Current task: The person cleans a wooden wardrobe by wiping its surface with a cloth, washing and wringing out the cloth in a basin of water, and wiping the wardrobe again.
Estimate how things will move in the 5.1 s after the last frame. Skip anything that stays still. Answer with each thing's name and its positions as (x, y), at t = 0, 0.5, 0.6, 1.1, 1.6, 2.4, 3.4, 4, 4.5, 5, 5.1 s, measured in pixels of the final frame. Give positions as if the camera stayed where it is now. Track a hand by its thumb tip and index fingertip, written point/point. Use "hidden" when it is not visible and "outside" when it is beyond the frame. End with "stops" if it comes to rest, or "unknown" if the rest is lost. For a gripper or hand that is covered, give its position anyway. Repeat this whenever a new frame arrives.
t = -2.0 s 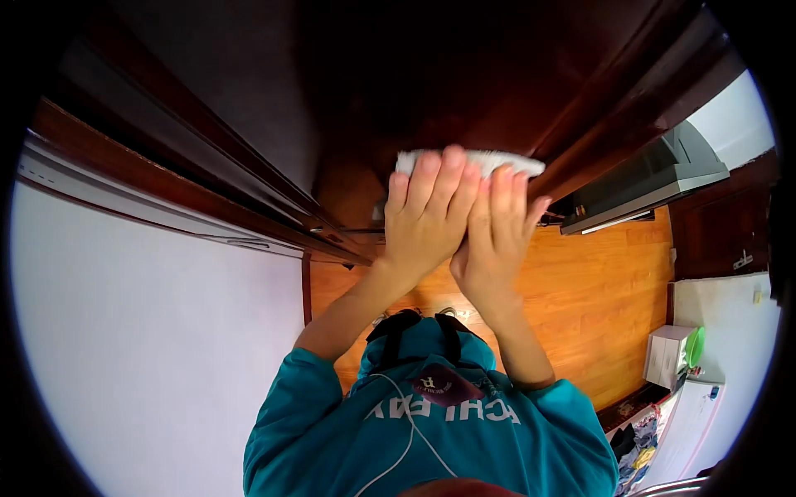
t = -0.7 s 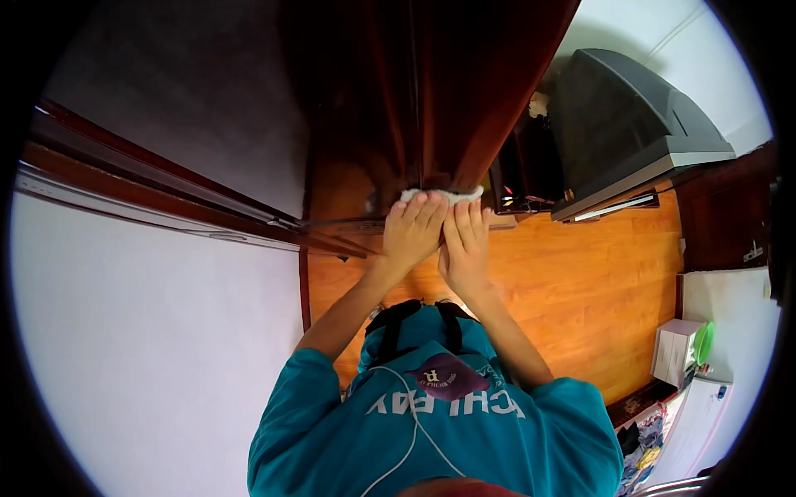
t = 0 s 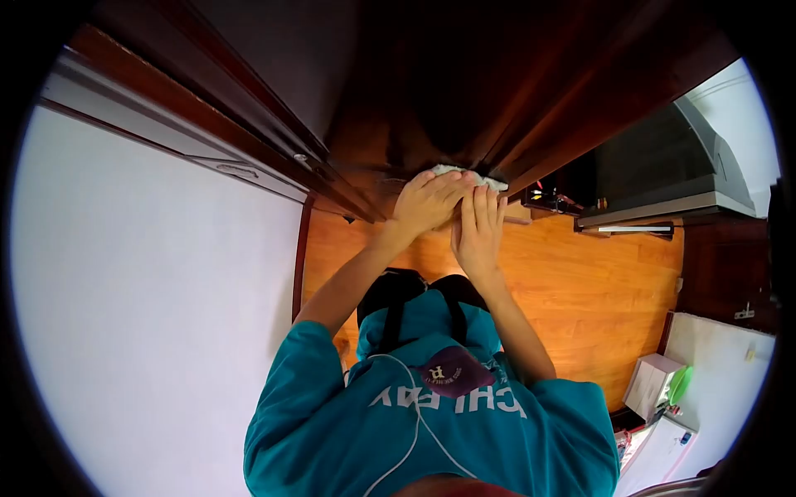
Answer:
pale cleaning cloth: (471, 178) (398, 165) (372, 162) (396, 173) (457, 186) (361, 176) (386, 188) (389, 195) (399, 192) (413, 195) (420, 195)
left hand: (458, 191)/(465, 175) (394, 178)/(391, 160) (372, 177)/(366, 159) (398, 185)/(388, 168) (449, 204)/(453, 184) (361, 190)/(344, 171) (326, 170)/(387, 170) (364, 193)/(377, 187) (377, 188)/(384, 187) (393, 188)/(404, 190) (400, 188)/(413, 190)
right hand: (462, 217)/(469, 187) (399, 202)/(398, 175) (378, 202)/(372, 174) (408, 208)/(400, 183) (452, 221)/(450, 197) (371, 210)/(358, 185) (401, 237)/(398, 203) (414, 195)/(406, 185) (414, 202)/(411, 198) (423, 200)/(417, 203) (432, 202)/(426, 205)

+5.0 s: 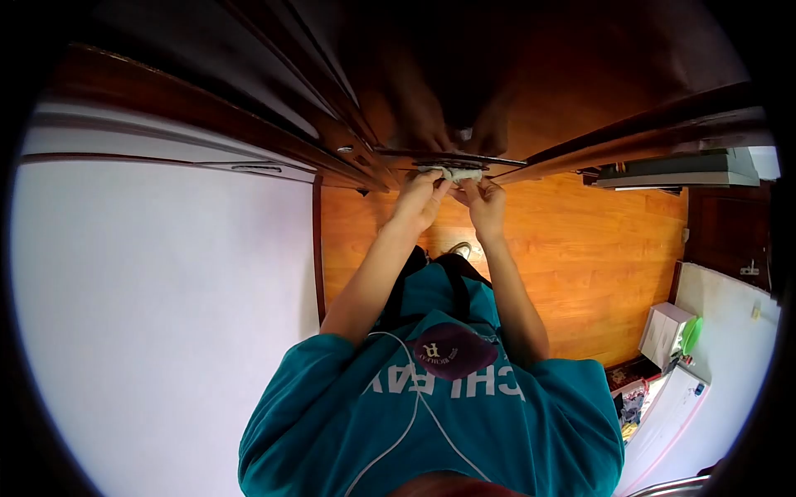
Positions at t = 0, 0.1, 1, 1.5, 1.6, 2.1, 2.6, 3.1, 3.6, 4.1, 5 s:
pale cleaning cloth: (454, 174) (461, 174) (439, 181) (379, 166) (380, 165) (386, 176) (426, 180) (434, 188) (439, 164) (438, 161) (457, 156)
left hand: (433, 168)/(443, 169) (441, 168)/(453, 169) (425, 187)/(411, 191) (358, 167)/(363, 178) (362, 163)/(368, 175) (369, 168)/(372, 179) (404, 179)/(397, 180) (420, 177)/(409, 194) (438, 174)/(436, 171) (444, 166)/(429, 163) (451, 176)/(452, 163)
right hand: (466, 179)/(458, 181) (475, 180)/(467, 182) (453, 187)/(447, 197) (393, 174)/(387, 177) (393, 168)/(388, 173) (403, 179)/(400, 189) (436, 184)/(447, 181) (460, 176)/(466, 183) (456, 169)/(468, 176) (435, 182)/(432, 180) (457, 176)/(461, 163)

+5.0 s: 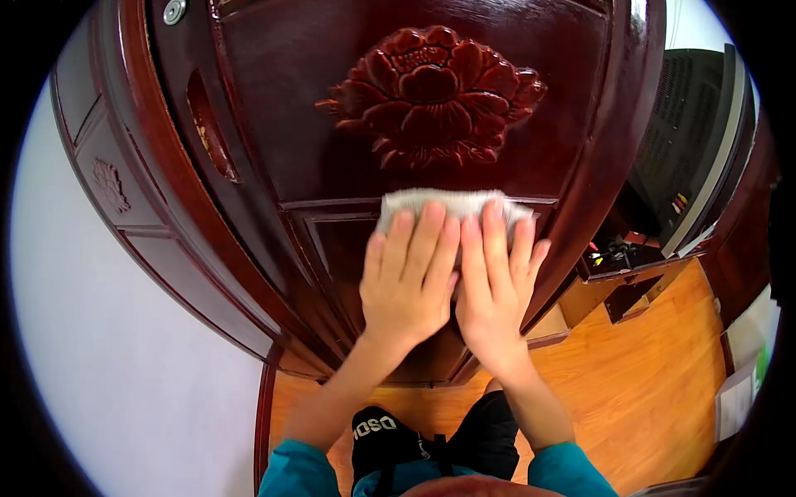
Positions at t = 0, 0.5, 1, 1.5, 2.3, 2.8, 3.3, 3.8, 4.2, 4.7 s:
pale cleaning cloth: (455, 205) (533, 158) (532, 210) (474, 289) (367, 295) (272, 199) (343, 316) (368, 309) (485, 307) (399, 321)
left hand: (450, 266)/(447, 219) (527, 226)/(535, 177) (528, 261)/(530, 215) (476, 316)/(480, 292) (379, 317)/(353, 297) (292, 243)/(257, 205) (362, 335)/(332, 320) (384, 327)/(358, 316) (483, 334)/(487, 311) (410, 341)/(397, 321)
right hand: (464, 264)/(466, 222) (544, 225)/(555, 178) (541, 264)/(543, 221) (487, 325)/(484, 298) (390, 331)/(374, 304) (304, 259)/(282, 211) (365, 349)/(347, 327) (394, 342)/(374, 317) (492, 338)/(490, 320) (417, 352)/(409, 332)

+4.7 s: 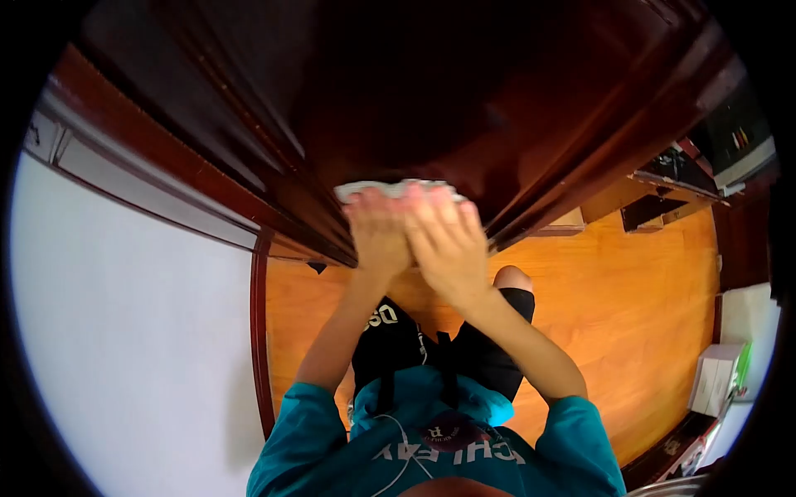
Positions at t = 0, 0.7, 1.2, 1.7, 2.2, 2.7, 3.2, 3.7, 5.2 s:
pale cleaning cloth: (398, 190) (556, 186) (639, 112) (607, 150) (617, 142) (472, 219) (353, 215) (490, 236) (393, 240)
left hand: (412, 217)/(395, 190) (546, 216)/(559, 185) (634, 166)/(663, 128) (600, 192)/(619, 155) (598, 181)/(620, 142) (458, 236)/(465, 216) (382, 231)/(349, 215) (480, 247)/(490, 233) (398, 254)/(380, 239)
right hand: (422, 235)/(412, 206) (542, 244)/(553, 213) (609, 187)/(649, 154) (592, 205)/(613, 174) (589, 202)/(608, 169) (467, 265)/(464, 233) (378, 259)/(365, 234) (486, 276)/(487, 247) (410, 275)/(399, 251)

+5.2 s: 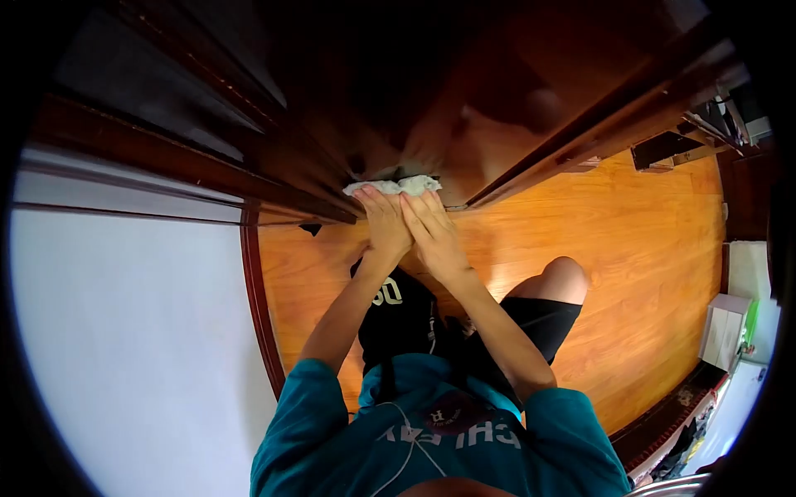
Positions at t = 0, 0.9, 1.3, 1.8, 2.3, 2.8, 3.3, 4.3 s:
pale cleaning cloth: (394, 186) (405, 196) (386, 197) (466, 189) (454, 201) (452, 203) (392, 206) (367, 210)
left hand: (401, 202)/(378, 187) (397, 213)/(395, 195) (389, 217)/(380, 202) (462, 199)/(472, 183) (441, 233)/(460, 211) (431, 197)/(444, 188) (378, 204)/(381, 193) (369, 208)/(376, 200)
right hand: (421, 227)/(405, 199) (425, 234)/(405, 209) (409, 234)/(395, 208) (482, 229)/(480, 196) (463, 219)/(466, 204) (472, 206)/(469, 203) (410, 207)/(410, 212) (382, 213)/(382, 215)

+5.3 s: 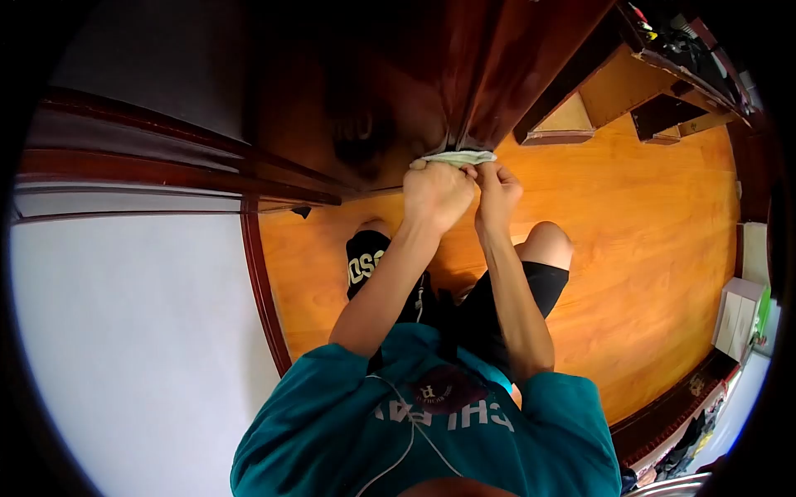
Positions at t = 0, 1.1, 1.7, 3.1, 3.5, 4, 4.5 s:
pale cleaning cloth: (459, 158) (474, 117) (395, 177) (388, 192) (451, 183) (393, 185) (374, 229)
left hand: (435, 158)/(446, 147) (440, 161)/(457, 168) (374, 179)/(382, 173) (376, 186)/(388, 178) (431, 178)/(444, 166) (360, 193)/(392, 180) (331, 231)/(346, 211)
right hand: (483, 164)/(477, 166) (524, 123)/(520, 135) (422, 178)/(420, 184) (401, 194)/(405, 193) (469, 186)/(466, 184) (418, 186)/(415, 191) (407, 243)/(403, 239)

